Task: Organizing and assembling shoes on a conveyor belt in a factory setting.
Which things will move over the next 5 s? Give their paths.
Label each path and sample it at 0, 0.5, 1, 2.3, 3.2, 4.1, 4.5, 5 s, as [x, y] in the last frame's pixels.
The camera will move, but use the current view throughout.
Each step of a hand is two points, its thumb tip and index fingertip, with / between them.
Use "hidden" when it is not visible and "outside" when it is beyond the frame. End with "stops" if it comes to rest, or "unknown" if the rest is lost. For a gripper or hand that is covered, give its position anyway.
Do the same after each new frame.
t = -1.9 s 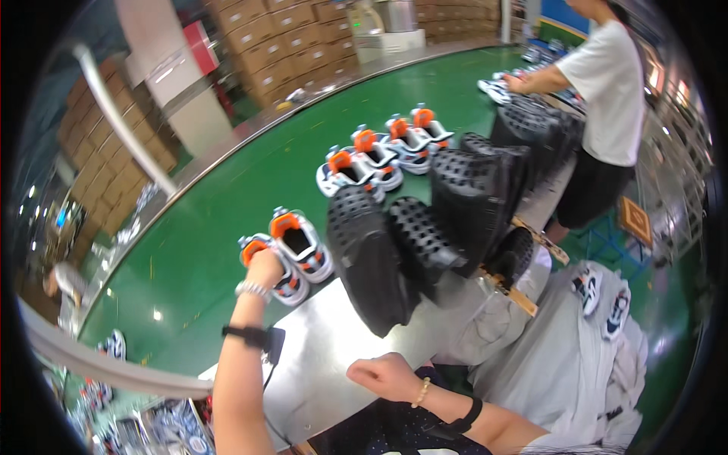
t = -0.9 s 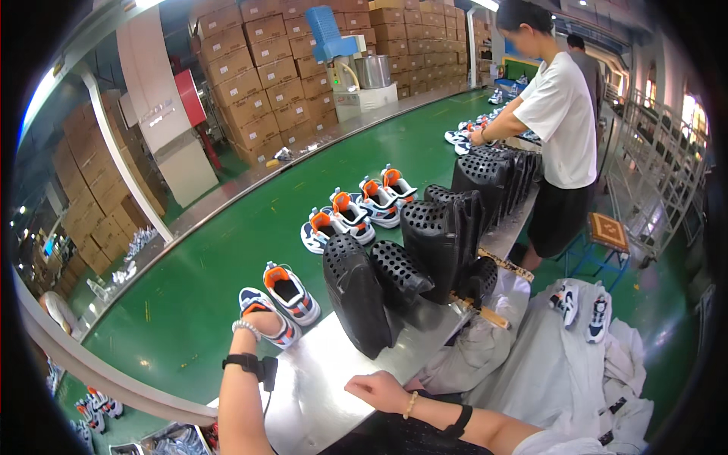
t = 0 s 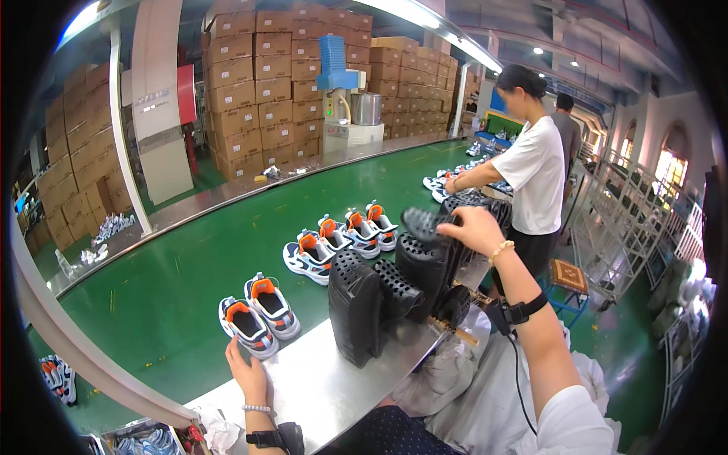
white, navy and orange sneaker: [246, 326] [230, 329] [226, 326] [230, 338] [205, 345] stops
white, navy and orange sneaker: [272, 306] [272, 306] [272, 306] [272, 306] [254, 314] [251, 322] [246, 325] [246, 326]
black perforated shoe insert: [425, 225] [248, 330] hidden hidden hidden hidden hidden hidden
black perforated shoe insert: hidden hidden hidden hidden [459, 195] [253, 314] [248, 316] hidden
left hand: [251, 362]/[236, 338] [258, 354]/[232, 336] [258, 353]/[237, 341] [225, 330]/[210, 321] [272, 339]/[256, 326] [272, 345]/[257, 334] [268, 344]/[253, 333] [264, 348]/[248, 338]
right hand: [438, 230]/[456, 223] [251, 324]/[262, 309] [236, 326]/[241, 328] [461, 219]/[463, 207] [471, 210]/[475, 198] [257, 322]/[259, 312] [254, 322]/[255, 313] [248, 330]/[250, 319]

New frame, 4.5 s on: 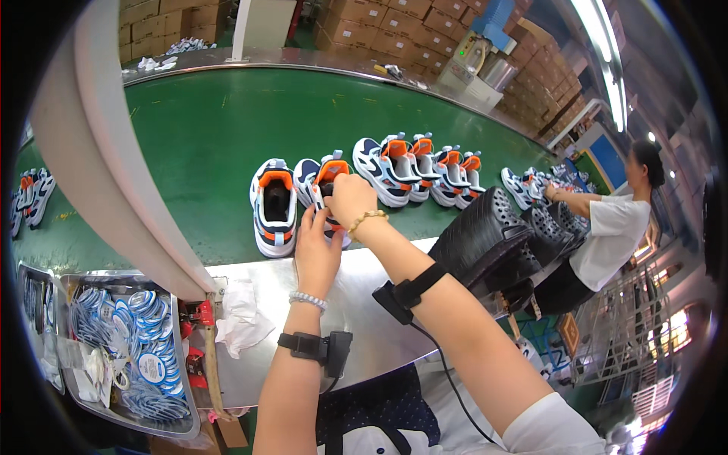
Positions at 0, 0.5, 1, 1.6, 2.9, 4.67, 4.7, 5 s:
white, navy and orange sneaker: [320, 199] [313, 201] [302, 201] [290, 197] [240, 202] [233, 174] stops
white, navy and orange sneaker: [381, 171] [381, 171] [381, 171] [381, 171] [381, 171] [366, 198] [363, 198] [349, 200]
left hand: [337, 234]/[327, 213] [329, 235]/[316, 215] [304, 212]/[291, 190] [320, 213]/[311, 184] [292, 240]/[271, 223] [397, 211]/[387, 203] [389, 204]/[379, 199] [364, 204]/[352, 205]
right hand: [331, 200]/[338, 192] [314, 205]/[321, 194] [327, 225]/[328, 222] [357, 276]/[348, 267] [402, 308]/[392, 309] [418, 305]/[409, 312] stops

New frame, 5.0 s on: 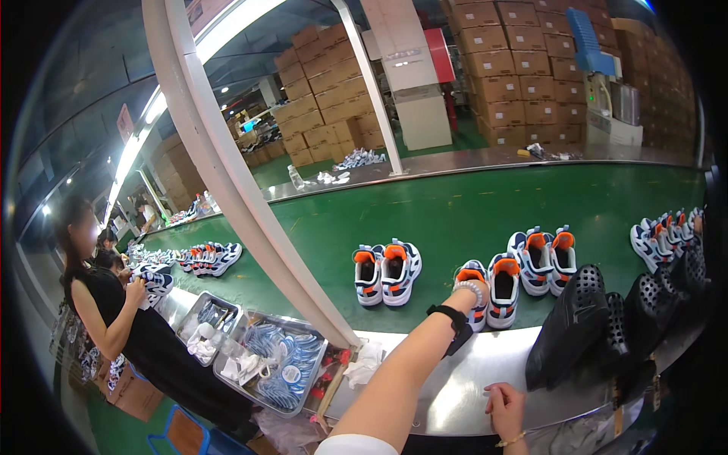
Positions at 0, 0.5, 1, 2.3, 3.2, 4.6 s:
white, navy and orange sneaker: [471, 292] [457, 287] [449, 290] [441, 288] [443, 291] [395, 284]
white, navy and orange sneaker: [502, 290] [502, 290] [502, 290] [502, 290] [502, 290] [468, 286]
black perforated shoe insert: hidden hidden hidden [494, 300] [455, 290] hidden
left hand: [479, 296]/[473, 297] [475, 281]/[467, 281] [471, 305]/[466, 303] [446, 310]/[451, 304] [449, 320]/[440, 304] [480, 284]/[480, 285]
right hand: [490, 389]/[483, 394] [488, 383]/[480, 389] [545, 395]/[537, 393] [507, 323]/[538, 314] [447, 289]/[464, 285] unknown

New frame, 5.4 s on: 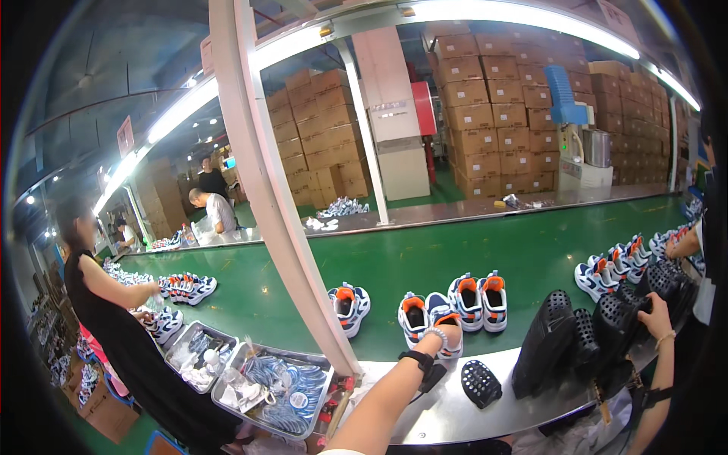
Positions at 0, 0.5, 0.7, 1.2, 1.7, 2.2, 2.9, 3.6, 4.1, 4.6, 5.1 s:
white, navy and orange sneaker: [444, 322] [442, 321] [433, 323] [434, 325] [428, 323] [424, 324] [418, 318] [392, 323] stops
white, navy and orange sneaker: [466, 301] [466, 301] [466, 301] [466, 301] [466, 301] [466, 301] [466, 301] [448, 299] [472, 316] [456, 323] [455, 325]
black perforated shoe insert: [639, 301] [642, 251] [522, 289] [438, 321] hidden hidden hidden hidden hidden hidden hidden
left hand: [455, 319]/[452, 320] [454, 338]/[453, 336] [449, 337]/[443, 331] [444, 349]/[435, 334] [444, 351]/[430, 337] [434, 351]/[426, 338] [415, 342]/[408, 325] [462, 311]/[450, 306] [469, 324]/[466, 324] [465, 315]/[458, 315] [456, 342]/[454, 341]
right hand: [639, 319]/[648, 299] [648, 273]/[655, 253] [534, 308]/[543, 293] [435, 328]/[443, 322] [435, 325]/[438, 325] [424, 323]/[431, 321] [438, 359]/[442, 348] [493, 405]/[505, 392] [490, 406]/[502, 393] [487, 407]/[499, 393] [490, 404]/[507, 388]

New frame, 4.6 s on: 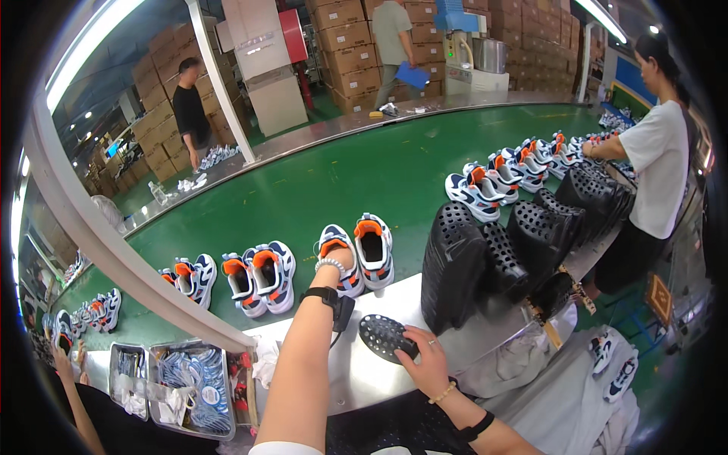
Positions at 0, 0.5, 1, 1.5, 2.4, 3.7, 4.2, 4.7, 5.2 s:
white, navy and orange sneaker: [339, 257] [337, 261] [332, 258] [315, 265] [315, 259] [301, 265] stops
white, navy and orange sneaker: [374, 250] [374, 250] [374, 250] [374, 250] [374, 250] [363, 253] [357, 257] [353, 254] [342, 257]
black perforated shoe insert: [388, 338] [388, 336] [384, 341] [336, 289] hidden hidden hidden hidden hidden
black perforated shoe insert: hidden hidden hidden hidden hidden [569, 208] [563, 211] [592, 173] [373, 250]
left hand: [351, 244]/[345, 245] [346, 279]/[346, 277] [351, 266]/[348, 266] [314, 285]/[301, 269] [336, 287]/[327, 274] [367, 246]/[366, 251] [365, 244]/[353, 237] [361, 269]/[359, 267] [357, 280]/[356, 267]
right hand: [397, 353]/[406, 335] [401, 349]/[415, 327] [397, 353]/[420, 339] [358, 295]/[387, 287] [324, 257]/[337, 254] [586, 216]/[589, 204] [574, 232]/[579, 212] [598, 200]/[605, 181] [386, 262]/[402, 250]

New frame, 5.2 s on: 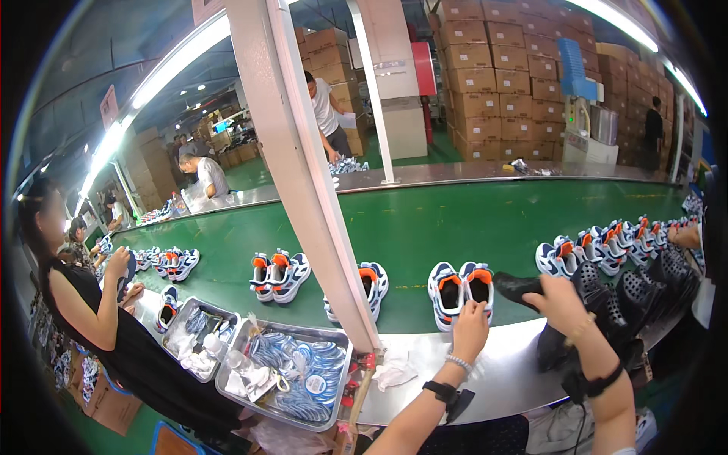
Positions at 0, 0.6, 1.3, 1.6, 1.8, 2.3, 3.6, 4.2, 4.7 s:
white, navy and orange sneaker: [477, 290] [481, 288] [465, 290] [459, 292] [459, 291] [451, 295] [426, 277] stops
white, navy and orange sneaker: [552, 260] [552, 260] [552, 260] [552, 260] [552, 260] [552, 260] [535, 263] [519, 284] [497, 292]
white, navy and orange sneaker: [572, 255] [572, 255] [572, 255] [572, 255] [572, 255] [572, 255] [566, 259] [544, 274] [526, 290]
left hand: [482, 314]/[482, 302] [479, 323]/[472, 304] [468, 323]/[461, 310] [465, 324]/[457, 311] [459, 330]/[459, 316] [454, 340]/[457, 330] [558, 279]/[569, 261] [537, 297]/[536, 288] [504, 294]/[500, 294]
right hand: [528, 299]/[541, 292] [478, 292]/[481, 287] [466, 286]/[466, 289] [459, 286]/[461, 287] [469, 295]/[469, 296] [532, 374]/[529, 378] [535, 377]/[530, 378] [532, 377]/[528, 380] [528, 377]/[525, 380]

